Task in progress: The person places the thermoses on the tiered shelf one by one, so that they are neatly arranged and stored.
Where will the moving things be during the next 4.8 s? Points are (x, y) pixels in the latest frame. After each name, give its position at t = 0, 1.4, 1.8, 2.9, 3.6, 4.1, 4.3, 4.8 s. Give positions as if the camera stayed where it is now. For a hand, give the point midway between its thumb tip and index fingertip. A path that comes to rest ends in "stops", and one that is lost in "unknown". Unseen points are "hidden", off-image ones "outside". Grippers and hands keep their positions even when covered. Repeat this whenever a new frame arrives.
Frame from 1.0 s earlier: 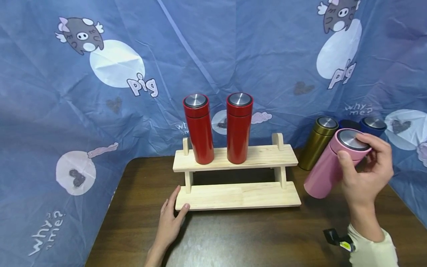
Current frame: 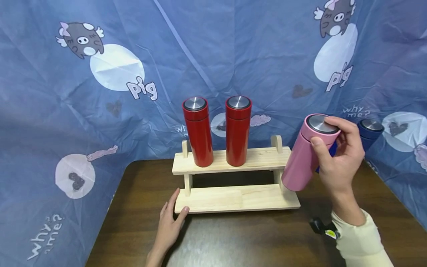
pink thermos: (306, 154) (276, 132) stops
right hand: (313, 126) (279, 107) (275, 107) (277, 106) (296, 115) (321, 118) (330, 119) (355, 121)

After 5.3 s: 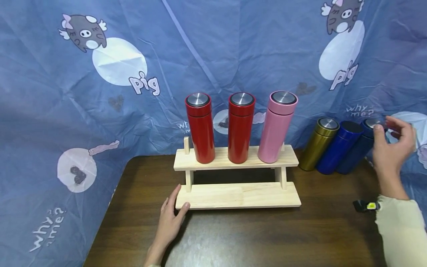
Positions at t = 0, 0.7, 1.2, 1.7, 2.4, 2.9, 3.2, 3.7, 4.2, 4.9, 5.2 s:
matte navy thermos with silver top: (358, 148) (359, 148) (358, 148) (359, 149) (367, 157) (362, 164) (353, 168) (330, 173) (295, 177) (255, 180) (242, 176)
right hand: (373, 120) (365, 125) (365, 126) (367, 127) (378, 133) (373, 138) (363, 142) (341, 149) (305, 155) (261, 158) (243, 155)

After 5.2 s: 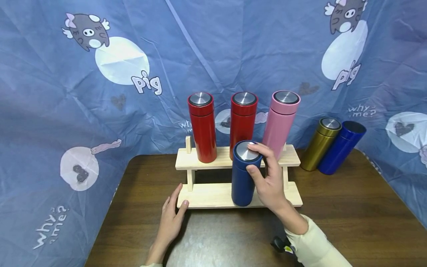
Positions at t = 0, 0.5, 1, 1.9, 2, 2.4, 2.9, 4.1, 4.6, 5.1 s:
matte navy thermos with silver top: (244, 176) (224, 175) (209, 175) (205, 174) stops
right hand: (246, 155) (222, 154) (207, 153) (201, 155) (201, 155) (204, 153) (218, 151) (287, 144) (319, 137) (343, 131)

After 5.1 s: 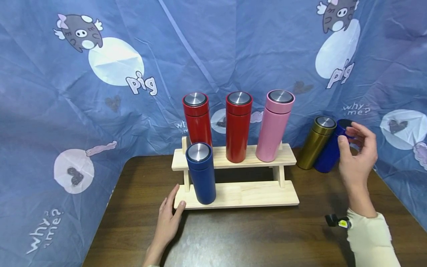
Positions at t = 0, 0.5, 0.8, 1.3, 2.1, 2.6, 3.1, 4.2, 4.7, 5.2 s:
glossy blue thermos with black top: (334, 147) (334, 147) (336, 147) (334, 146) (336, 148) (340, 154) (340, 160) (311, 170) (288, 171) (268, 173)
right hand: (337, 129) (341, 129) (341, 128) (337, 127) (341, 131) (346, 135) (347, 139) (319, 145) (294, 148) (271, 151)

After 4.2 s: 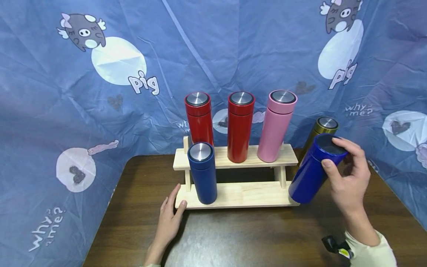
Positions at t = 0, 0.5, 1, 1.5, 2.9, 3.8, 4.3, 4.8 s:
glossy blue thermos with black top: (314, 170) (291, 171) (271, 173) (253, 175) (243, 174) stops
right hand: (322, 146) (296, 148) (273, 151) (253, 153) (241, 155) (256, 153) (277, 145) (300, 140)

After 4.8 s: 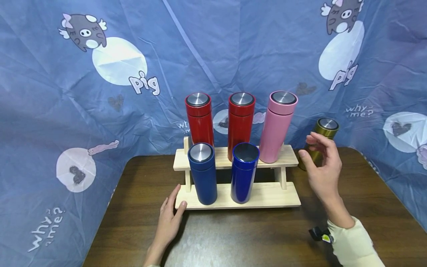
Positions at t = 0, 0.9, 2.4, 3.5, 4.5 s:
gold thermos: (318, 144) (318, 144) (319, 149) (322, 158) (301, 169)
right hand: (300, 141) (322, 133) (322, 137) (329, 142) (310, 153)

